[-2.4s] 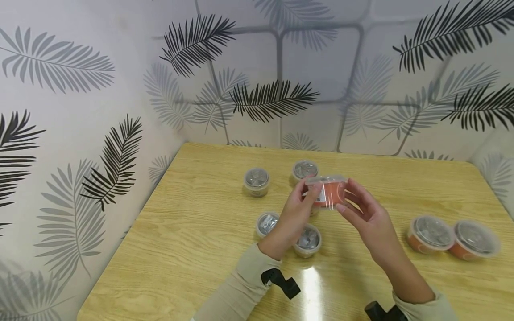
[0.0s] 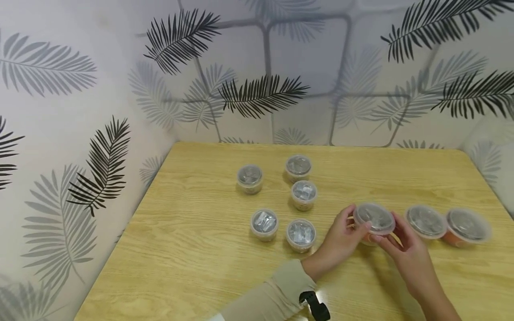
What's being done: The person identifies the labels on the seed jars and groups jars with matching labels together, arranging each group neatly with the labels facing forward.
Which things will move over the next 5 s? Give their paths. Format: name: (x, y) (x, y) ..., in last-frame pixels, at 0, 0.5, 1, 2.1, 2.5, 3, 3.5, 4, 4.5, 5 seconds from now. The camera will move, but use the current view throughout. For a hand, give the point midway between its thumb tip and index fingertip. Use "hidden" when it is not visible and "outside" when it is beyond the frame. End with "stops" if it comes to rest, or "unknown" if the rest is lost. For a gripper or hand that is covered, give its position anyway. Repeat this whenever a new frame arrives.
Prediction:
large orange-labeled seed jar: (373, 222) (380, 225) stops
small yellow-labeled seed jar: (301, 236) (301, 236) (301, 236) (301, 236) (301, 236) (301, 236) (299, 236) (301, 235) (302, 229) (310, 223)
left hand: (356, 209) (362, 212) (367, 212) (365, 210) (343, 198) (297, 210) (293, 223) (295, 222) (294, 217) (298, 210)
right hand: (374, 219) (381, 221) (385, 221) (389, 226) (368, 218) (327, 220) (302, 229) (301, 227) (306, 221) (315, 216)

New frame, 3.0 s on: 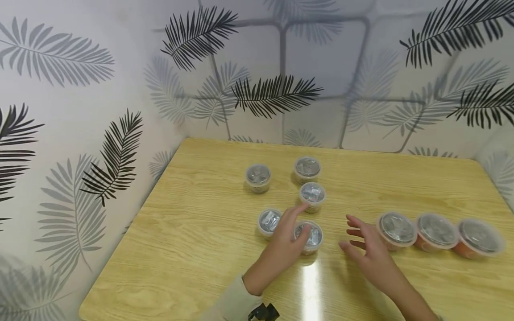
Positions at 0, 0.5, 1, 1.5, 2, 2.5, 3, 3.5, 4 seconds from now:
small yellow-labeled seed jar: (309, 238) (308, 238) (311, 237) (311, 231) (320, 225) stops
left hand: (307, 211) (302, 225) (304, 223) (303, 218) (308, 211) (311, 208) (307, 205) (312, 207) (311, 208)
right hand: (337, 224) (311, 231) (310, 229) (315, 224) (324, 218) (325, 215) (325, 214) (323, 216) (321, 218)

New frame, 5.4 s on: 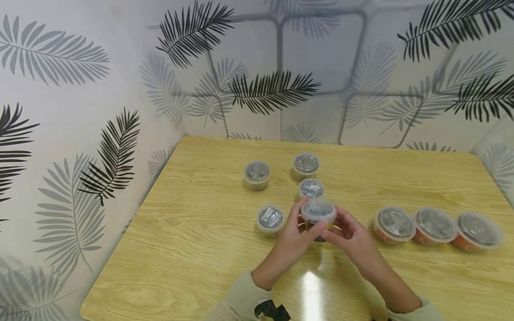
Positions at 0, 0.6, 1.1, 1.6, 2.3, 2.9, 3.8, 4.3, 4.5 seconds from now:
small yellow-labeled seed jar: (318, 218) (322, 217) (323, 216) (321, 218) (326, 217) (325, 218) (335, 217) (342, 217) (342, 217)
left hand: (312, 205) (310, 203) (313, 203) (316, 204) (314, 202) (319, 204) (325, 207) (334, 209) (333, 209)
right hand: (322, 214) (328, 211) (330, 210) (327, 213) (334, 211) (331, 211) (338, 213) (342, 212) (342, 213)

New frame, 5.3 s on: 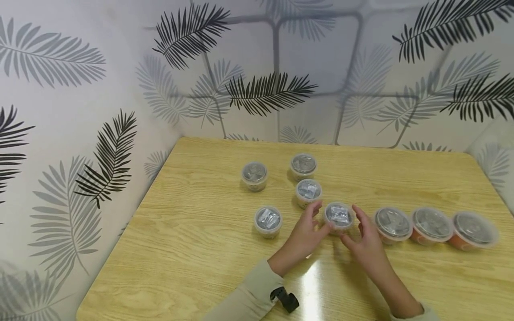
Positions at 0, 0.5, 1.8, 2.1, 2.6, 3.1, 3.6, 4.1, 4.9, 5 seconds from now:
small yellow-labeled seed jar: (268, 222) (268, 222) (268, 220) (271, 221) (281, 216) (288, 214) (289, 214) (295, 215) (298, 221) (298, 221)
left hand: (323, 206) (294, 203) (267, 212) (269, 211) (276, 206) (278, 203) (281, 203) (286, 209) (290, 216) (291, 216)
right hand: (340, 214) (327, 211) (274, 218) (277, 218) (285, 214) (294, 209) (296, 208) (299, 213) (300, 222) (301, 222)

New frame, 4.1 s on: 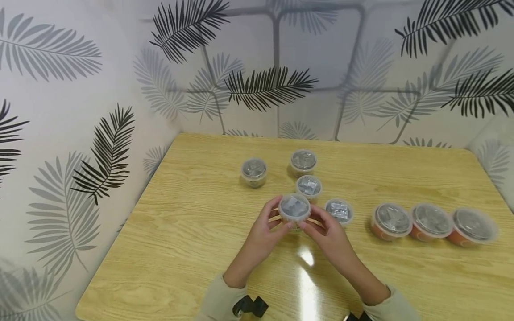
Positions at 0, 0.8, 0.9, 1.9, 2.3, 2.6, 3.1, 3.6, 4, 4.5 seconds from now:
small yellow-labeled seed jar: (295, 212) (297, 219) (298, 219) (305, 217) stops
small yellow-labeled seed jar: (308, 188) (308, 188) (308, 188) (308, 188) (308, 188) (308, 188) (308, 188) (308, 189) (306, 187) (302, 178)
left hand: (286, 206) (290, 212) (290, 212) (297, 210) (289, 205) (282, 193) (287, 182) (293, 183) (295, 183) (291, 174)
right hand: (299, 210) (300, 218) (301, 218) (307, 218) (312, 227) (316, 218) (318, 184) (312, 184) (310, 183) (306, 174)

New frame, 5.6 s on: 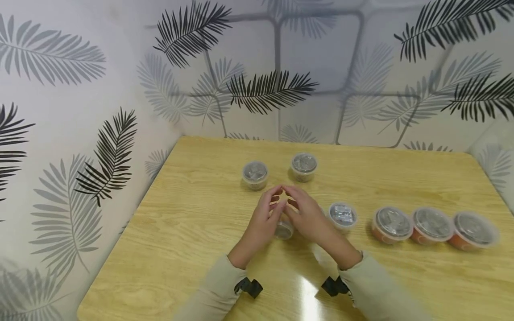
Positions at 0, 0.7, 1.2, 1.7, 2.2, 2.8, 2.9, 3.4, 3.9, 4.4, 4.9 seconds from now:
small yellow-labeled seed jar: (284, 228) (285, 240) (288, 240) (288, 238) (280, 230) (279, 220) stops
left hand: (280, 190) (281, 205) (284, 213) (285, 221) (276, 214) (272, 205) (272, 205) (273, 201) (252, 180) (249, 170) (250, 169)
right hand: (281, 193) (275, 217) (285, 231) (293, 231) (284, 213) (283, 206) (283, 206) (283, 203) (280, 188) (269, 173) (262, 172)

